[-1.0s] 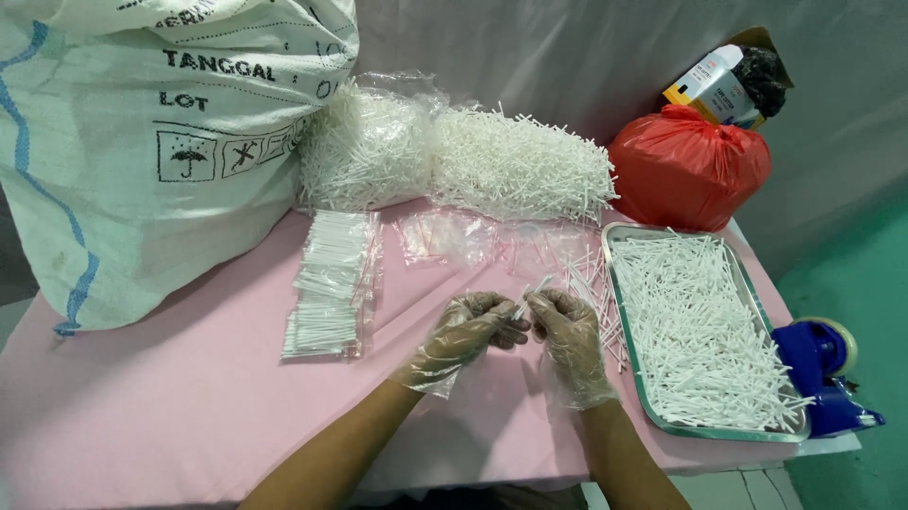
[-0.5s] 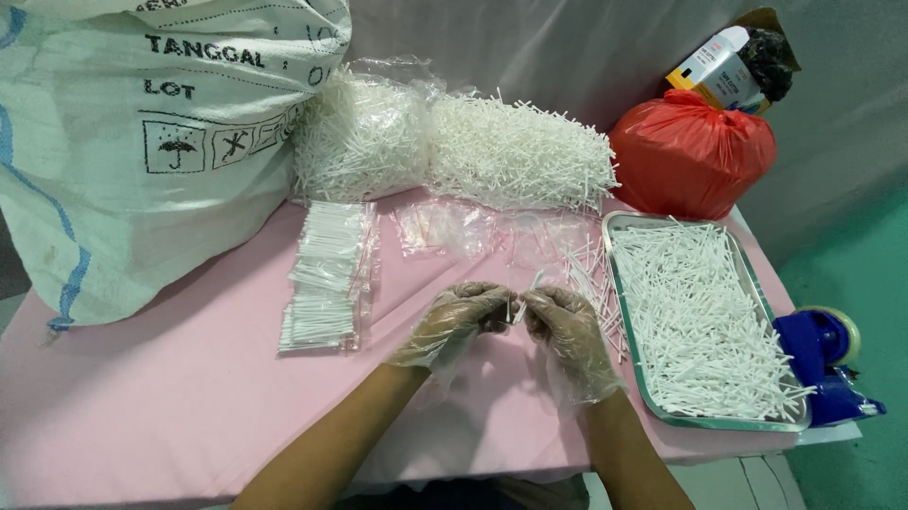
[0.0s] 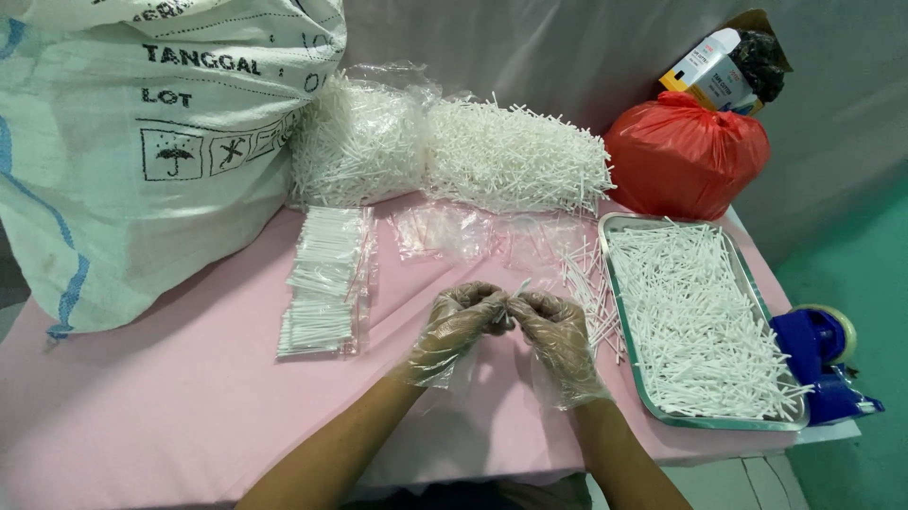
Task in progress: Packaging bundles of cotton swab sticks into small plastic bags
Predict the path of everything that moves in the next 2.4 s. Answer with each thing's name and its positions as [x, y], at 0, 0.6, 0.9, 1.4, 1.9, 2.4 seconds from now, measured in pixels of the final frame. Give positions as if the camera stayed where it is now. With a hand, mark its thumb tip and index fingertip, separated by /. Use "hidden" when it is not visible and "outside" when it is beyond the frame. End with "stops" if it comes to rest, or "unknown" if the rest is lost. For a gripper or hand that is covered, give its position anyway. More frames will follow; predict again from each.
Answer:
white cotton swab: [516, 295] [518, 291] [512, 292] [514, 288] [508, 283] [496, 275]
white cotton swab: hidden hidden hidden hidden [546, 298] [516, 301]
left hand: [507, 292]/[503, 293] [513, 310]/[513, 310] [514, 312]/[513, 309] [506, 301]/[511, 314] [507, 299]/[513, 310] [491, 286]/[505, 293]
right hand: [510, 298]/[512, 304] [516, 295]/[520, 303] [516, 298]/[515, 306] [567, 300]/[570, 312] [539, 309]/[536, 314] [527, 311]/[518, 309]

